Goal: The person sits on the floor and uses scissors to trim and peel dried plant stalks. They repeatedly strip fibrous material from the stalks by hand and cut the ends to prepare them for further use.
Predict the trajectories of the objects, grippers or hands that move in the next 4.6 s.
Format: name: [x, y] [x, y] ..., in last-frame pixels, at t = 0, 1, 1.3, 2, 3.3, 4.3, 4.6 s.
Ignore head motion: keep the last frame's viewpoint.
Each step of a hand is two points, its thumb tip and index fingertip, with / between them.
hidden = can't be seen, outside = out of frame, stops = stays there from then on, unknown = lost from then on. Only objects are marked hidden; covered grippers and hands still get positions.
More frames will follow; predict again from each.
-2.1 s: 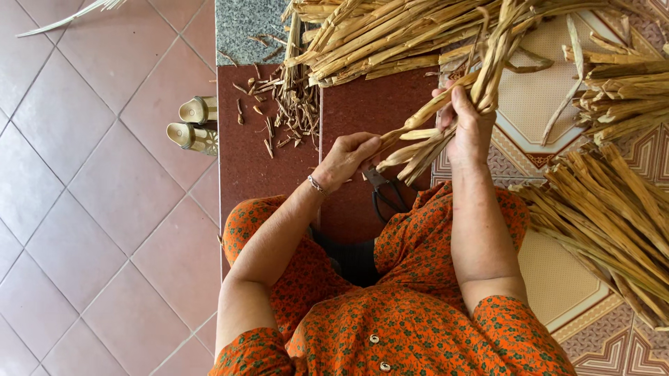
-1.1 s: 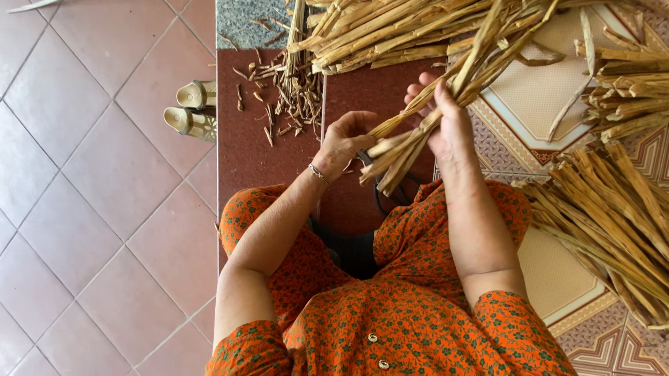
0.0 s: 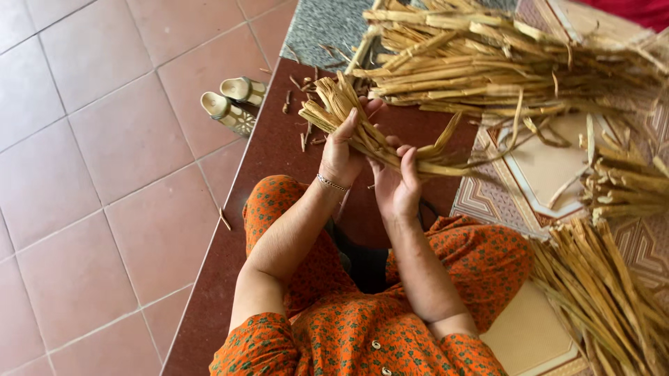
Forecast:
black-handled scissors: [395, 179] [397, 167] [393, 170] [369, 158] [356, 168] [362, 169] [363, 175]
bundle of dried stalks: [378, 144] [274, 124] [282, 123] [302, 125] [307, 130] [320, 137] [318, 133]
left hand: [353, 110]/[365, 97] [281, 101]/[282, 96] [294, 102]/[295, 97] [315, 116]/[318, 114] [311, 118]/[323, 121] [330, 133]/[336, 137] [332, 135]/[336, 121]
right hand: [418, 150]/[405, 148] [400, 192]/[409, 171] [394, 190]/[407, 175] [370, 176]/[363, 154] [349, 194]/[352, 160] [351, 185]/[355, 163] [353, 200]/[355, 168]

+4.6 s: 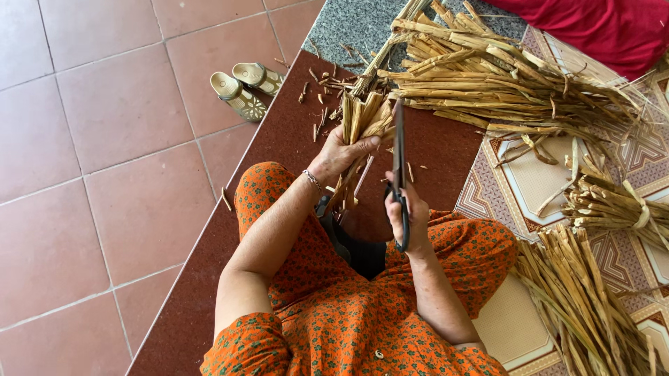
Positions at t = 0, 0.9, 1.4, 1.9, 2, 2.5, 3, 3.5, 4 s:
black-handled scissors: [399, 183] [396, 184] [397, 179] [396, 179] [399, 179] [397, 182] [397, 178] [396, 178] [430, 166]
bundle of dried stalks: [361, 138] [360, 136] [365, 135] [371, 135] [371, 137] [372, 138] [375, 142] [374, 140] [356, 135]
left hand: [375, 141]/[378, 130] [365, 125]/[374, 123] [367, 125]/[374, 125] [381, 139]/[382, 117] [385, 148]/[381, 116] [380, 150]/[375, 112] [377, 165]/[388, 134] [377, 161]/[383, 126] [372, 146]/[375, 133]
right hand: [391, 204]/[391, 176] [386, 198]/[391, 174] [388, 193]/[392, 169] [387, 190]/[386, 173] [390, 188]/[388, 173] [383, 204]/[402, 170] [380, 195]/[398, 166] [377, 197]/[397, 168] [409, 178]/[416, 166]

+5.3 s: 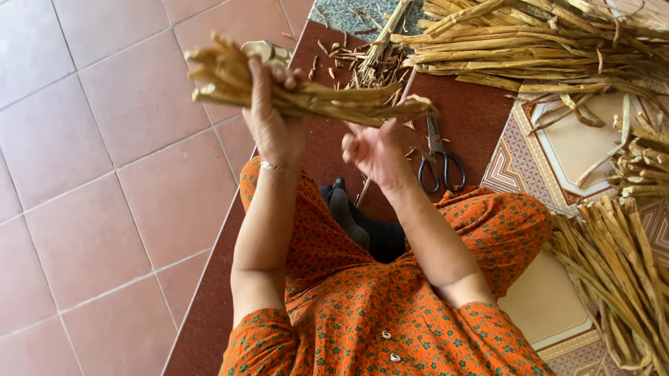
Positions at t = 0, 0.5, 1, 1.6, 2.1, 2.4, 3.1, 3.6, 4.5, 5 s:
black-handled scissors: [436, 148] [436, 148] [436, 148] [436, 148] [442, 154] [452, 148] [440, 142] [405, 161] [408, 152] [423, 131]
bundle of dried stalks: [298, 96] [398, 105] [380, 109] [351, 100] [358, 94] [331, 96] [334, 92] [334, 99] [337, 108] [334, 115]
left hand: [254, 68]/[263, 63] [266, 82]/[230, 74] [387, 119]/[386, 113] [356, 101]/[363, 103] [362, 102]/[367, 94] [342, 98]/[344, 95] [338, 106]/[339, 105] [335, 109]/[342, 109] [334, 114]/[345, 115] [328, 121]/[340, 128]
right hand: [391, 124]/[353, 107] [432, 92]/[424, 97] [365, 130]/[368, 125] [403, 149]/[408, 141] [440, 172]/[455, 160] [441, 158]/[452, 147] [431, 159]/[426, 132] [402, 177]/[409, 138] [402, 176]/[400, 150] [429, 147]/[407, 128]

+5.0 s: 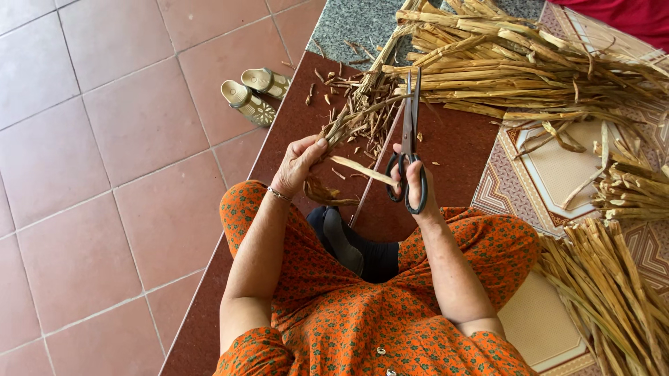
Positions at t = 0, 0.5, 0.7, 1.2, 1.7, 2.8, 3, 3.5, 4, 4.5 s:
black-handled scissors: [409, 148] [410, 160] [413, 168] [422, 174] stops
bundle of dried stalks: [328, 136] [301, 119] [290, 112] [360, 119] [507, 194] hidden hidden hidden hidden hidden
single dried stalk: hidden hidden hidden hidden hidden hidden hidden [497, 130] [453, 147] [408, 144]
left hand: [322, 141]/[334, 148] [314, 126]/[314, 115] [303, 109]/[305, 103] [374, 129]/[376, 117] [414, 161]/[416, 121] [346, 91]/[348, 87] [355, 98]/[358, 94] [349, 109]/[352, 104] [387, 135]/[384, 144] [369, 109]/[370, 108]
right hand: [416, 164]/[396, 148] [400, 172]/[413, 163] [406, 183]/[423, 167] [366, 188]/[390, 152] [502, 189]/[493, 186] [601, 291]/[598, 300] [539, 201]/[539, 200] [483, 133]/[486, 116] [447, 147]/[456, 145] [411, 155]/[419, 144]

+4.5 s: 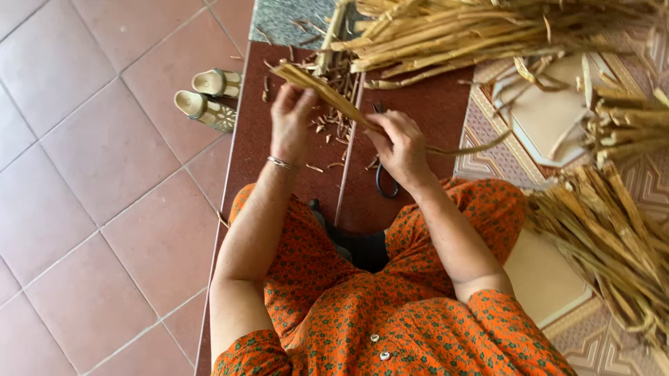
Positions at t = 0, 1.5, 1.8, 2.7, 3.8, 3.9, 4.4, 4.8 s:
black-handled scissors: [385, 172] [390, 155] [381, 145] [377, 150] [365, 139] stops
single dried stalk: [361, 118] [226, 122] [217, 123] [189, 127] [272, 126] [286, 125] [301, 124] [268, 115]
single dried stalk: [444, 69] [444, 69] [444, 69] [444, 69] [368, 95] [360, 110] [315, 107] [305, 121]
left hand: [309, 90]/[312, 88] [143, 110]/[136, 99] [137, 109]/[130, 97] [143, 111]/[144, 104] [275, 88]/[282, 85] [291, 91]/[296, 84] [299, 87]/[309, 85] [256, 82]/[259, 79]
right hand: [367, 130]/[371, 116] [403, 155]/[385, 162] [385, 147]/[381, 156] [388, 168]/[391, 147] [356, 93]/[363, 97] [346, 100]/[352, 105] [324, 109]/[327, 105] [341, 141]/[345, 120]

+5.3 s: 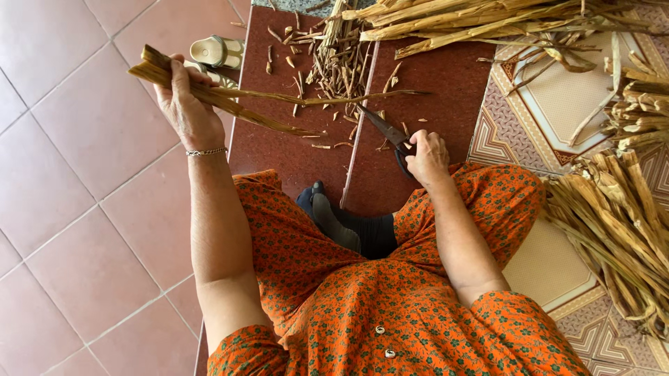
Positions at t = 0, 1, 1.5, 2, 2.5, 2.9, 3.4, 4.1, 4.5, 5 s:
black-handled scissors: [397, 140] [396, 137] [394, 142] [434, 112] [417, 113] stops
single dried stalk: [219, 102] [201, 113] [196, 111] [192, 112] [232, 96] [235, 87] [245, 88] [284, 84] [292, 87] [295, 84]
single dried stalk: [251, 94] [226, 102] [223, 98] [199, 99] [240, 85] [242, 64] [241, 66] [276, 77] [281, 78] [287, 76]
pair of dried stalks: [465, 38] [465, 38] [465, 38] [465, 38] [465, 38] [445, 39] [420, 24] [336, 85] [323, 78] [329, 95]
left hand: [176, 64]/[178, 59] [151, 80]/[155, 74] [136, 83]/[138, 77] [146, 82]/[141, 73] [209, 59]/[213, 51] [224, 49]/[230, 43] [243, 57]/[243, 46] [293, 58]/[299, 57] [305, 68]/[311, 61] [301, 58]/[308, 48]
right hand: [409, 160]/[414, 139] [414, 130]/[388, 138] [402, 141]/[384, 147] [420, 125]/[441, 111] [432, 96]/[435, 102] [423, 42]/[420, 40] [399, 29]/[403, 32] [330, 80]/[336, 77] [311, 80]/[323, 80] [328, 89]/[338, 75]

